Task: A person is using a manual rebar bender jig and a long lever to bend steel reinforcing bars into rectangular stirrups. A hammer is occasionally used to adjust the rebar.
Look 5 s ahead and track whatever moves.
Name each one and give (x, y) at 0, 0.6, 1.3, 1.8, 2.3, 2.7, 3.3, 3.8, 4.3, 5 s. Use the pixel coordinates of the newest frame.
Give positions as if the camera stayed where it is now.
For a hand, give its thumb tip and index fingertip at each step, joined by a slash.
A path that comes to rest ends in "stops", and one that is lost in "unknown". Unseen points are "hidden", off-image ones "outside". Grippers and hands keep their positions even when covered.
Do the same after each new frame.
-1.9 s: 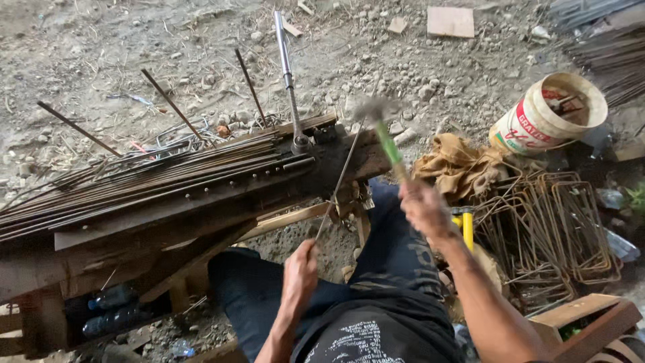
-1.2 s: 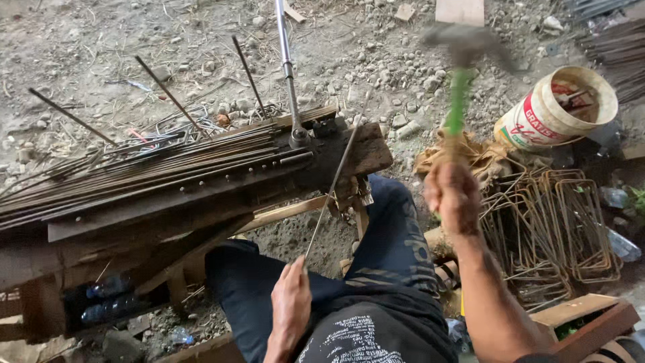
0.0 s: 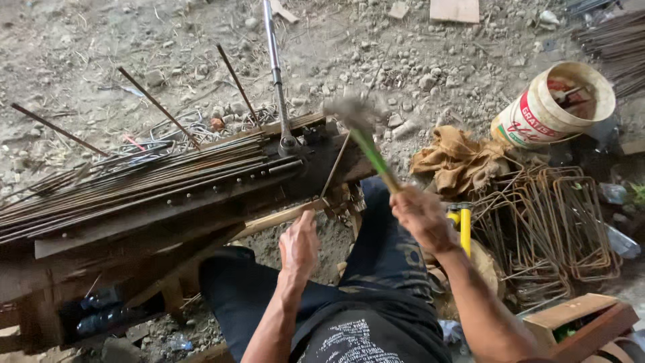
green-handled claw hammer: (376, 159) (411, 143) (393, 151) (368, 163) (375, 163) (387, 161) (425, 166) (366, 178) (368, 176) (132, 274)
thin steel rebar rod: (343, 151) (343, 151) (336, 172) (330, 187) (333, 180) (337, 173) (339, 182) (332, 172) (331, 175) (314, 214)
left hand: (313, 224)/(315, 217) (317, 229)/(319, 220) (300, 271)/(310, 275) (291, 296)/(296, 303) (299, 274)/(303, 287) (306, 267)/(310, 277) (335, 241)/(340, 251) (311, 250)/(316, 259) (312, 240)/(319, 245) (283, 308)/(291, 305)
right hand: (402, 193)/(397, 216) (418, 184)/(409, 202) (406, 193)/(401, 203) (386, 201)/(386, 207) (393, 203)/(385, 185) (394, 199)/(394, 211) (427, 201)/(420, 215) (385, 212)/(392, 222) (387, 207)/(390, 223) (200, 262)/(182, 254)

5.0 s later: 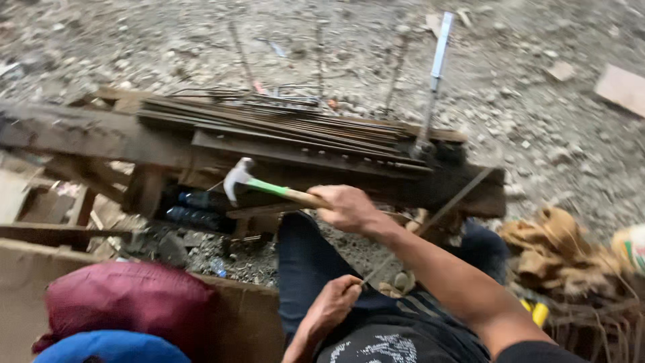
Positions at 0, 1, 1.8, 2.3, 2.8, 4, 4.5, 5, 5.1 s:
green-handled claw hammer: (280, 191) (206, 159) stops
thin steel rebar rod: (428, 224) (398, 222) (334, 165) (311, 148) (337, 153) (338, 150) stops
long steel bender lever: (434, 86) (434, 86) (434, 86) (434, 86) (434, 86) (434, 86) (439, 86) (473, 103) (495, 109)
left hand: (359, 288)/(366, 291) (282, 276)/(292, 265) (213, 155)/(221, 156) (263, 127)/(254, 117) (332, 155)/(332, 144) (331, 153)/(333, 145) (335, 149)/(333, 148) stops
right hand: (322, 211)/(309, 196) (557, 166)/(558, 157) (488, 178)/(485, 175) (443, 169)/(441, 168) (441, 171)/(440, 171) (444, 129)/(438, 118) (464, 91)/(446, 86) (449, 117)/(458, 124) (480, 119)/(481, 124)

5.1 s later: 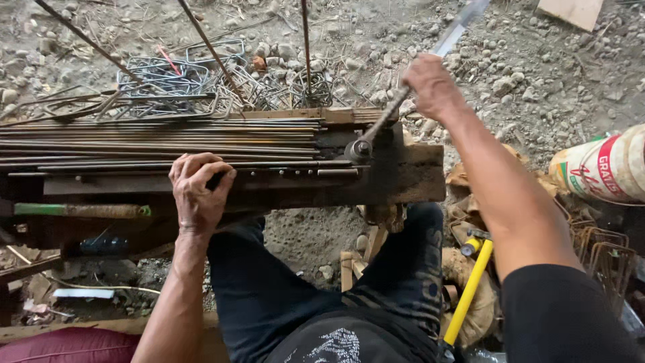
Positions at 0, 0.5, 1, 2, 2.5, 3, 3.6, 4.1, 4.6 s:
thin steel rebar rod: (238, 164) (239, 163) (240, 164) (240, 159) (239, 157) (243, 166) (253, 162) (366, 102) (381, 189)
long steel bender lever: (423, 73) (464, 93) (475, 108) (504, 355) (355, 99) stops
left hand: (233, 169)/(230, 170) (236, 169)/(230, 168) (235, 169)/(230, 160) (234, 164)/(230, 153) (234, 166)/(232, 157) (232, 167)/(229, 161) (252, 159)/(252, 161) (378, 148)/(387, 134) (296, 213)/(297, 199)
right hand: (408, 84)/(410, 91) (469, 91)/(468, 96) (478, 114)/(473, 102) (468, 272)/(480, 280) (462, 247)/(478, 227) (363, 191)/(369, 193) (403, 152)/(403, 160) (397, 231)/(385, 215) (453, 180)/(450, 176)

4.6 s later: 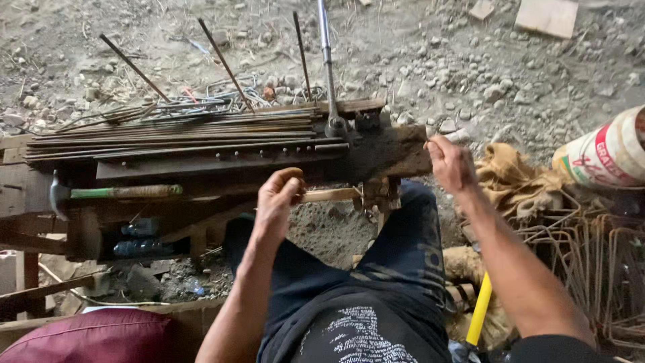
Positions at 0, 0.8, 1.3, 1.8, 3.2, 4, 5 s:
thin steel rebar rod: (368, 161) (397, 150) (404, 143) (395, 142) (386, 141) (383, 140) (374, 194)
long steel bender lever: (328, 55) (328, 55) (328, 55) (328, 55) (348, 52) (433, 88) (473, 173)
left hand: (297, 184)/(298, 175) (262, 164)/(266, 147) (236, 163)/(237, 152) (261, 169)/(261, 155) (262, 171)/(259, 155) (264, 169)/(258, 151) (339, 223)/(331, 200)
right hand: (429, 150)/(428, 149) (449, 158)/(447, 155) (436, 142)/(439, 150) (416, 145)/(416, 141) (349, 94)/(350, 96) (450, 98)/(444, 99) (464, 176)/(484, 176)

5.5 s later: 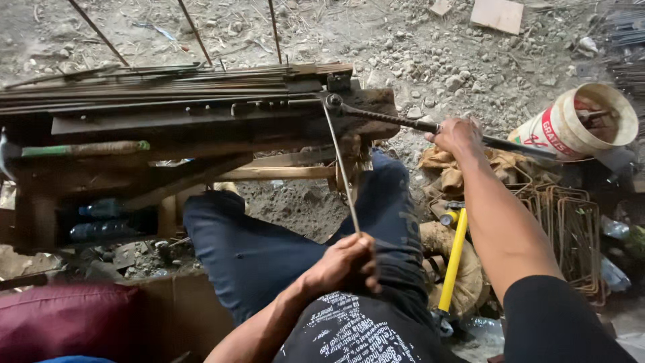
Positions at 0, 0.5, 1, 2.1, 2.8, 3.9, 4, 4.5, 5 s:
thin steel rebar rod: (338, 156) (319, 164) (334, 165) (335, 152) (248, 94) (251, 103) (253, 104) (349, 89) (358, 39)
long steel bender lever: (439, 129) (441, 166) (444, 146) (443, 132) (446, 134) outside stops
left hand: (369, 238)/(370, 251) (318, 248)/(316, 258) (362, 266)/(357, 275) (363, 254)/(366, 240) (362, 251)/(351, 245) (346, 236)/(337, 232) (343, 237)/(337, 230) (271, 132)/(263, 114) (278, 34)/(286, 57)
right hand: (423, 136)/(448, 143) (421, 167)/(443, 179) (428, 149)/(445, 147) (428, 138)/(445, 140) (445, 143)/(447, 140) (322, 163)/(314, 152) (314, 168)/(303, 160) (384, 108)/(368, 103) (414, 47)/(406, 42)

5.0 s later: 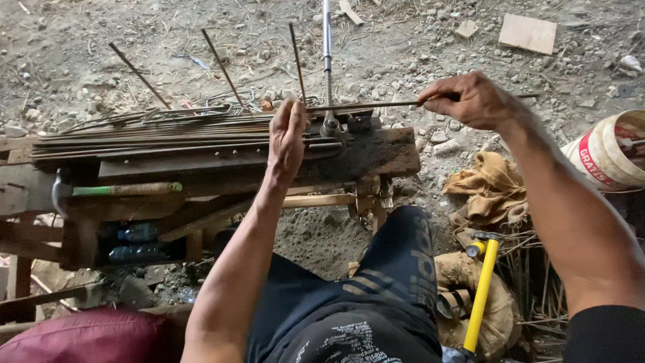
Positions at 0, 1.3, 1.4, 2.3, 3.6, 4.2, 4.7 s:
thin steel rebar rod: (373, 105) (384, 114) (384, 121) (358, 140) (356, 157) (351, 145) (349, 144)
left hand: (297, 105)/(305, 122) (301, 172)/(313, 182) (298, 179)/(311, 189) (308, 199)/(303, 178) (296, 225)/(296, 199) (307, 204)/(305, 178) (304, 196)/(301, 171)
right hand: (429, 110)/(420, 105) (444, 127)/(446, 135) (441, 130)/(444, 138) (390, 141)/(392, 146) (388, 161)/(390, 165) (372, 149)/(374, 152) (361, 148)/(363, 149)

